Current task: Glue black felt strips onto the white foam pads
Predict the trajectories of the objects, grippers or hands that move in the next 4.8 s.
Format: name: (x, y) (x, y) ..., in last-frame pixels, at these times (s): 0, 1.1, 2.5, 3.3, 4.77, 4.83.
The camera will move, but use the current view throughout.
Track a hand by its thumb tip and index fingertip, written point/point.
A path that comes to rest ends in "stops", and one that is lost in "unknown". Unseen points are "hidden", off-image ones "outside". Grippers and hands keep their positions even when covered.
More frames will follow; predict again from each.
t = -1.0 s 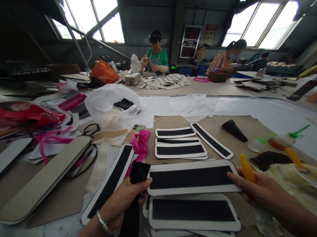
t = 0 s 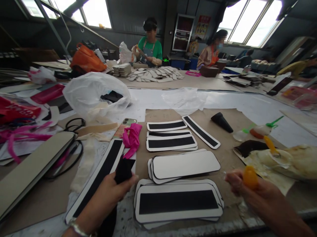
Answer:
yellow-handled glue brush: (250, 180) (218, 159) (167, 172) (177, 163) (168, 151) (168, 150)
bundle of black felt strips: (121, 179) (143, 161) (134, 181) (145, 186) (140, 159) (141, 159)
single black felt strip: hidden hidden hidden (154, 169) (183, 164) (183, 163)
left hand: (140, 175)/(134, 179) (156, 165)/(154, 166) (154, 190)/(149, 208) (158, 184)/(158, 199) (155, 160)/(149, 164) (155, 159)/(149, 164)
right hand: (226, 173)/(224, 180) (207, 154)/(209, 157) (142, 182)/(154, 170) (163, 165)/(163, 157) (167, 163)/(175, 162) (167, 162)/(175, 162)

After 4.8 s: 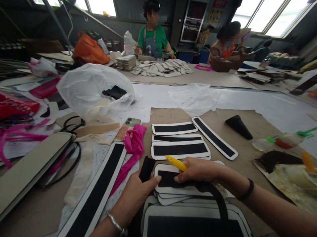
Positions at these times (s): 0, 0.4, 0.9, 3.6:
yellow-handled glue brush: (179, 164) (178, 165) hidden (258, 207)
white foam pad: (187, 180) (187, 180) (192, 182) outside
bundle of black felt strips: (145, 172) (148, 171) (144, 172) (122, 220)
single black felt strip: (198, 184) (198, 186) (192, 182) outside
left hand: (162, 176)/(154, 179) (164, 175)/(156, 179) (161, 176)/(151, 182) (143, 221)/(139, 234)

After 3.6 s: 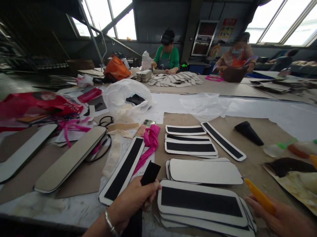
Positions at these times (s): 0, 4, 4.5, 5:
yellow-handled glue brush: (261, 198) (170, 114) (165, 115) (170, 157)
white foam pad: (200, 203) (161, 118) (153, 126) (137, 175)
bundle of black felt strips: (148, 179) hidden hidden (80, 192)
single black felt strip: (200, 202) (160, 117) (151, 124) (135, 175)
right hand: (248, 196)/(248, 204) (161, 116)/(165, 121) (153, 121)/(155, 129) (156, 170)/(168, 173)

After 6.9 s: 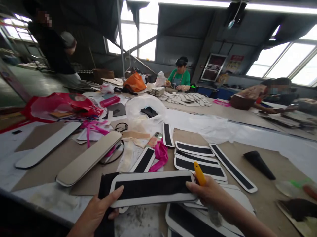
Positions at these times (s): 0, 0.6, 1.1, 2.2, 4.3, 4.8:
yellow-handled glue brush: (201, 179) (204, 180) (196, 160) (198, 211) outside outside
white foam pad: (154, 188) (164, 191) (146, 171) (146, 144) stops
bundle of black felt strips: hidden (110, 211) (99, 191) (179, 226) hidden hidden
single black felt strip: (154, 188) (164, 191) (146, 170) (146, 143) stops
right hand: (185, 181)/(193, 188) (190, 185)/(200, 194) (181, 160)/(185, 168) (183, 228)/(182, 226) outside outside

